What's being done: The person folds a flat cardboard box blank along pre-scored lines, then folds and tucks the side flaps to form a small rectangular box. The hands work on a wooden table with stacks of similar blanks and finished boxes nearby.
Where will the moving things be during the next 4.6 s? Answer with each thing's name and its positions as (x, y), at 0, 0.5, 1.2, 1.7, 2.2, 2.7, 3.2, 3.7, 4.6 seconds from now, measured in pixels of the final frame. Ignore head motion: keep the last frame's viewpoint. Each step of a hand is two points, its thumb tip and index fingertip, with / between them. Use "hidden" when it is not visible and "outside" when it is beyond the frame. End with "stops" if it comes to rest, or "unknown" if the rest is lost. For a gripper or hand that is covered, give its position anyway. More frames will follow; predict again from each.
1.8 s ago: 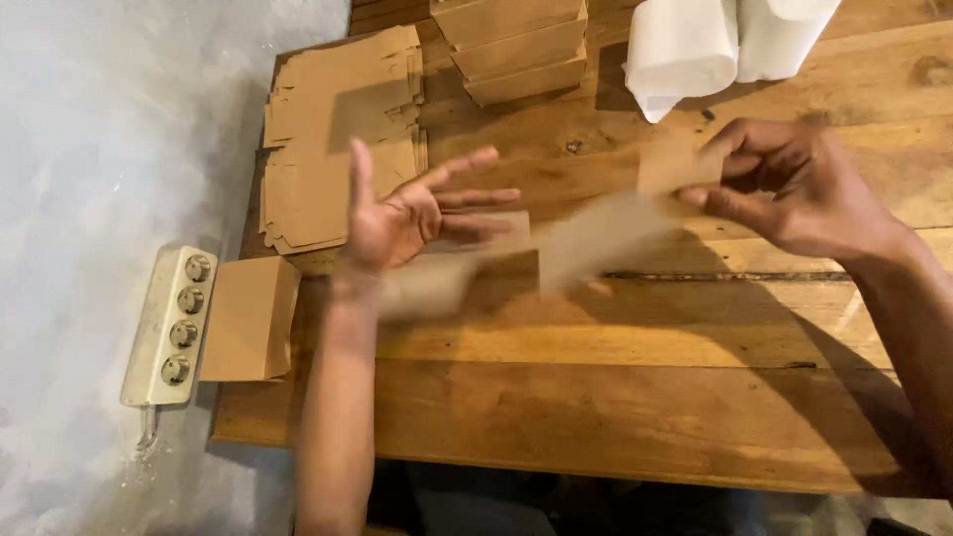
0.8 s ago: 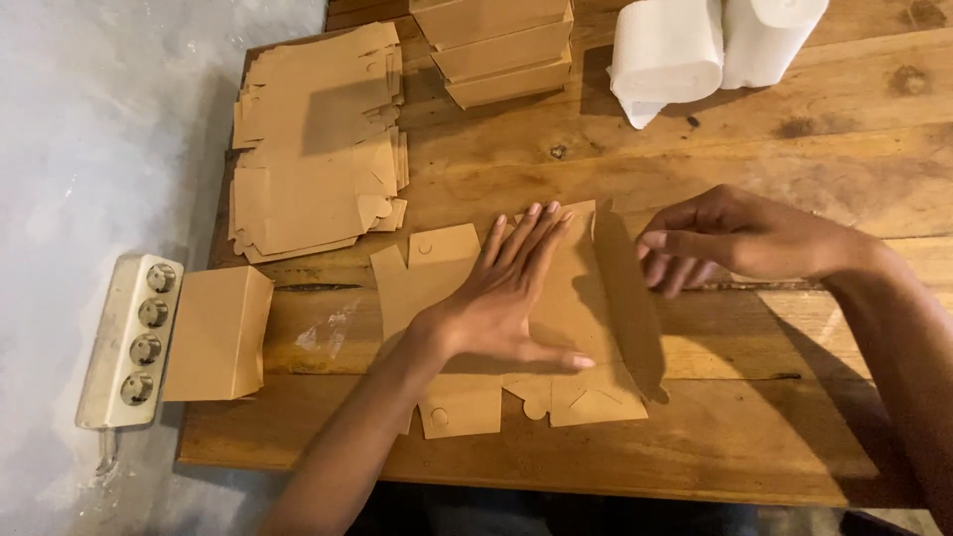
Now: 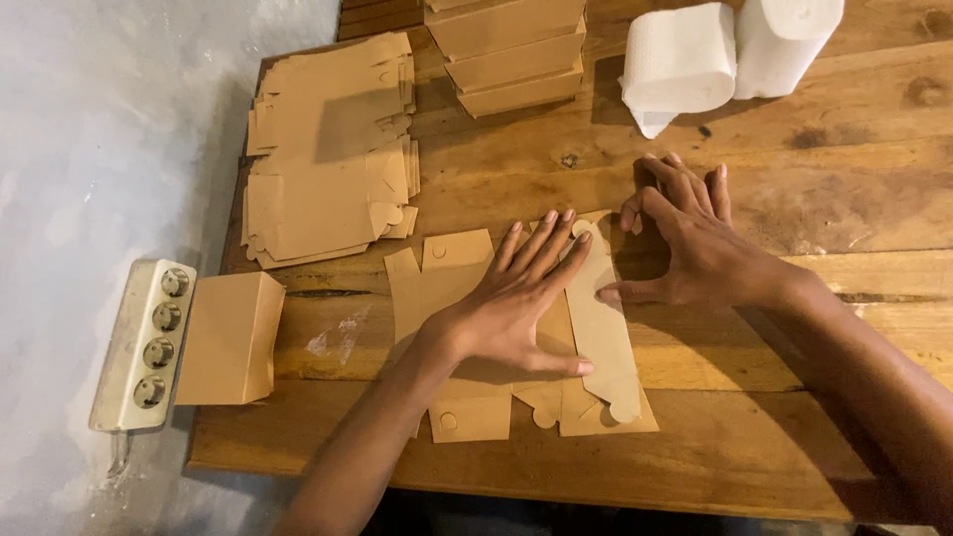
left hand: (589, 374)/(591, 233) (589, 378)/(596, 235) (589, 385)/(577, 281) (587, 322)/(574, 285) (586, 326)/(571, 288) (588, 324)/(573, 286) (586, 325)/(574, 284) stops
right hand: (608, 305)/(638, 233) (606, 382)/(608, 232) (600, 296)/(626, 233) (600, 274)/(629, 233) (606, 348)/(629, 252) (603, 363)/(625, 278) (602, 288)/(630, 233) (595, 303)/(621, 230) (602, 373)/(625, 282)

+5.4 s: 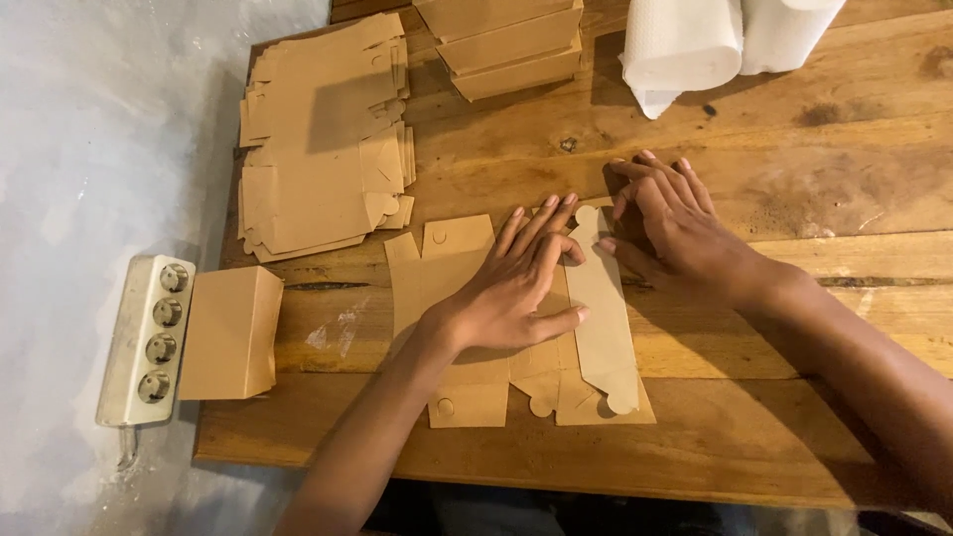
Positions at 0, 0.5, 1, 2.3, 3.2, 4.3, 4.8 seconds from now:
flat cardboard box blank: (523, 313) (523, 313) (522, 313) (522, 312) (546, 180) (527, 259) (523, 268)
left hand: (586, 314)/(573, 270) (586, 314)/(571, 272) (585, 313)/(572, 270) (577, 311)/(563, 229) (277, 168)/(386, 166) (465, 188)/(464, 160) (582, 276)/(559, 209)
right hand: (612, 244)/(619, 218) (601, 316)/(626, 241) (616, 377)/(598, 237) (621, 357)/(554, 259) (751, 122)/(773, 127) (671, 299)/(702, 299) (654, 336)/(635, 333)

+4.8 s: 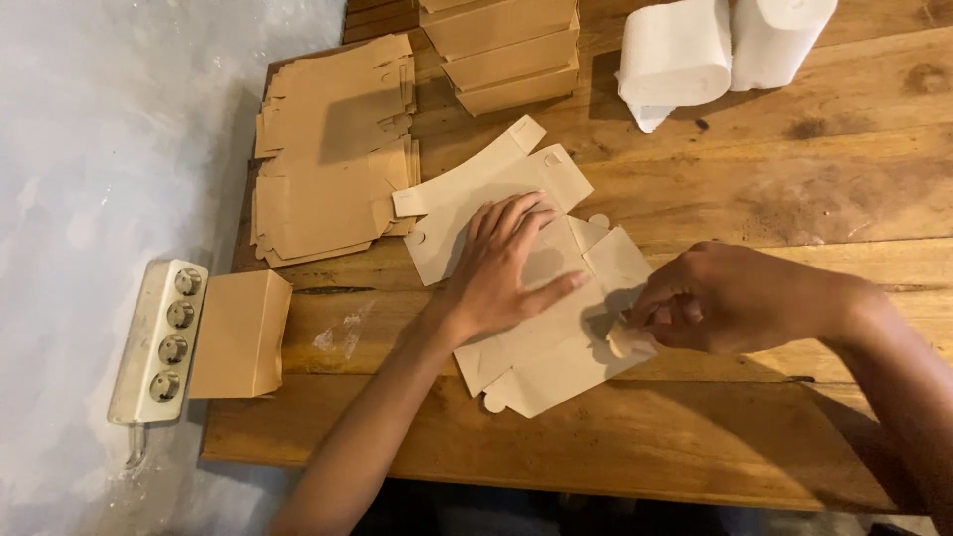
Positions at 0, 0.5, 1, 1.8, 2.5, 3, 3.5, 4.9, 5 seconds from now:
left hand: (580, 279)/(559, 216) (605, 339)/(571, 205) (600, 350)/(569, 206) (595, 360)/(570, 207) (596, 361)/(571, 208) (598, 360)/(572, 206) (590, 391)/(594, 226) (601, 376)/(603, 228) (603, 376)/(602, 226)
right hand: (651, 337)/(633, 336) (623, 342)/(614, 302) (628, 370)/(610, 296) (614, 335)/(610, 286) (636, 372)/(600, 295) (626, 356)/(603, 289) (611, 368)/(595, 294) (603, 362)/(608, 291) (603, 355)/(607, 292)

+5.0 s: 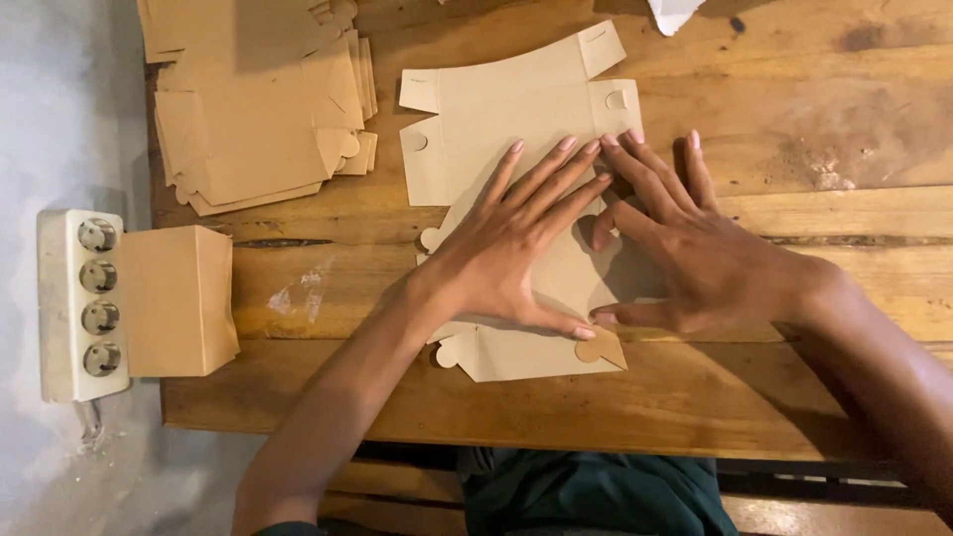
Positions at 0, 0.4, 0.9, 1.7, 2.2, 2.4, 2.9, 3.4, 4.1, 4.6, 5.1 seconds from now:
flat cardboard box blank: (529, 217) (527, 221) (528, 222) (529, 225) (529, 227) (528, 227) (529, 229) (532, 228) (517, 234) (524, 221) (524, 215)
left hand: (595, 343)/(607, 172) (594, 346)/(603, 178) (591, 341)/(607, 180) (592, 335)/(608, 182) (592, 334)/(609, 182) (591, 335)/(608, 182) (590, 335)/(607, 184) (452, 409)/(426, 366) (470, 394)/(467, 356) (493, 358)/(506, 259) (503, 390)/(508, 230)
right hand: (599, 325)/(606, 251) (598, 347)/(603, 256) (610, 385)/(589, 237) (602, 338)/(605, 276) (605, 379)/(600, 263) (612, 383)/(599, 268) (601, 353)/(601, 276) (582, 349)/(584, 336) (570, 387)/(485, 366) (591, 342)/(499, 351) (556, 366)/(491, 363)

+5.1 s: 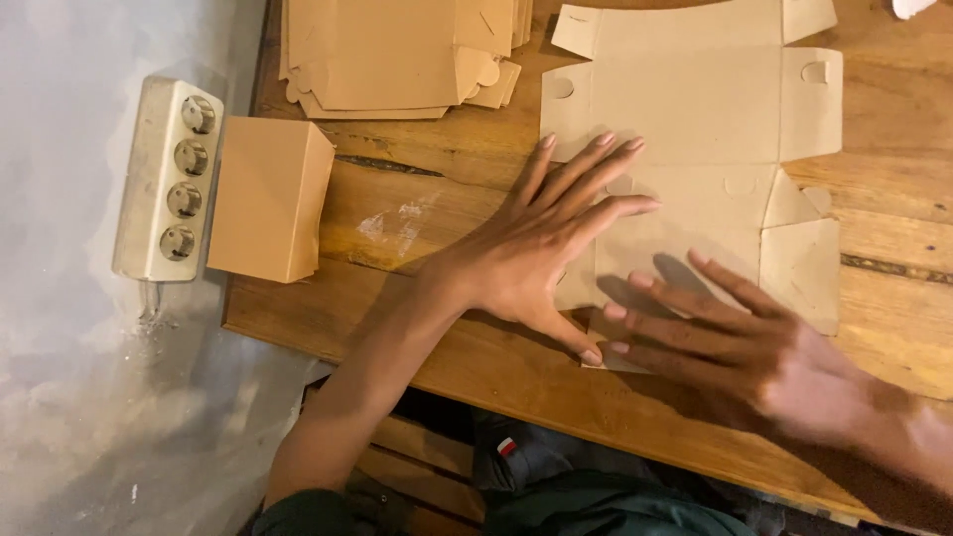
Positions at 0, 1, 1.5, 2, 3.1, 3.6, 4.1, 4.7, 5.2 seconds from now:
left hand: (601, 374)/(655, 199) (618, 317)/(669, 201) (610, 322)/(662, 207) (611, 323)/(661, 210) (592, 345)/(657, 199) (589, 335)/(660, 198) (587, 360)/(658, 193) (600, 320)/(657, 199) (595, 331)/(657, 196)

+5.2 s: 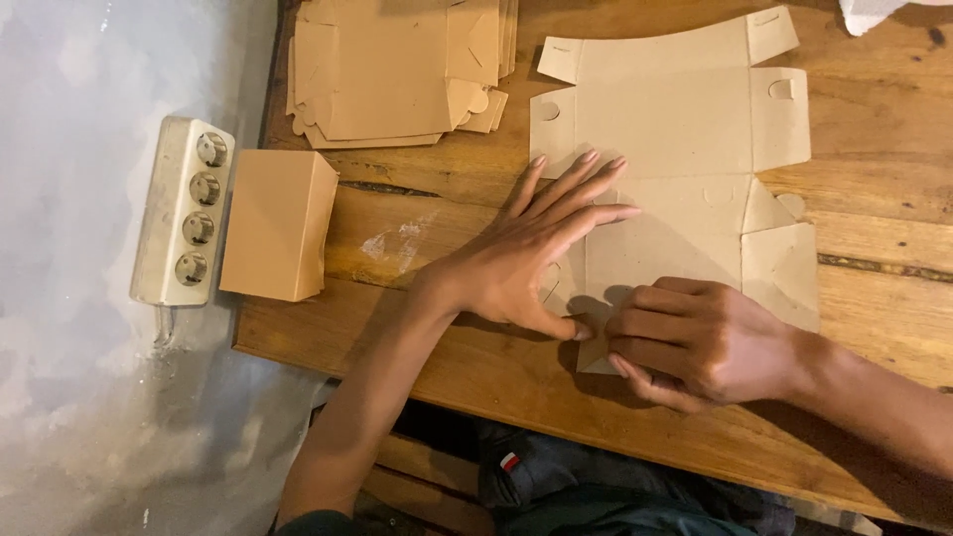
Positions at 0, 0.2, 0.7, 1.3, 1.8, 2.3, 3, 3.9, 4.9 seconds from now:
flat cardboard box blank: (664, 198) (666, 197) (664, 198) (665, 200) (676, 206) (685, 204) (689, 186) (669, 187) (665, 173)
left hand: (588, 340)/(637, 209) (587, 356)/(637, 206) (587, 372)/(640, 207) (586, 360)/(643, 212) (595, 340)/(639, 272) (593, 377)/(612, 348) (611, 301)/(582, 303) (740, 327)/(745, 275) (742, 292)/(716, 274)
right hand: (612, 357)/(625, 353) (613, 358)/(629, 352) (611, 356)/(636, 356) (612, 361)/(636, 356) (809, 361)/(723, 341) (815, 358)/(798, 347) (774, 297)/(832, 304) (779, 302)/(774, 270) (771, 239)/(754, 175)

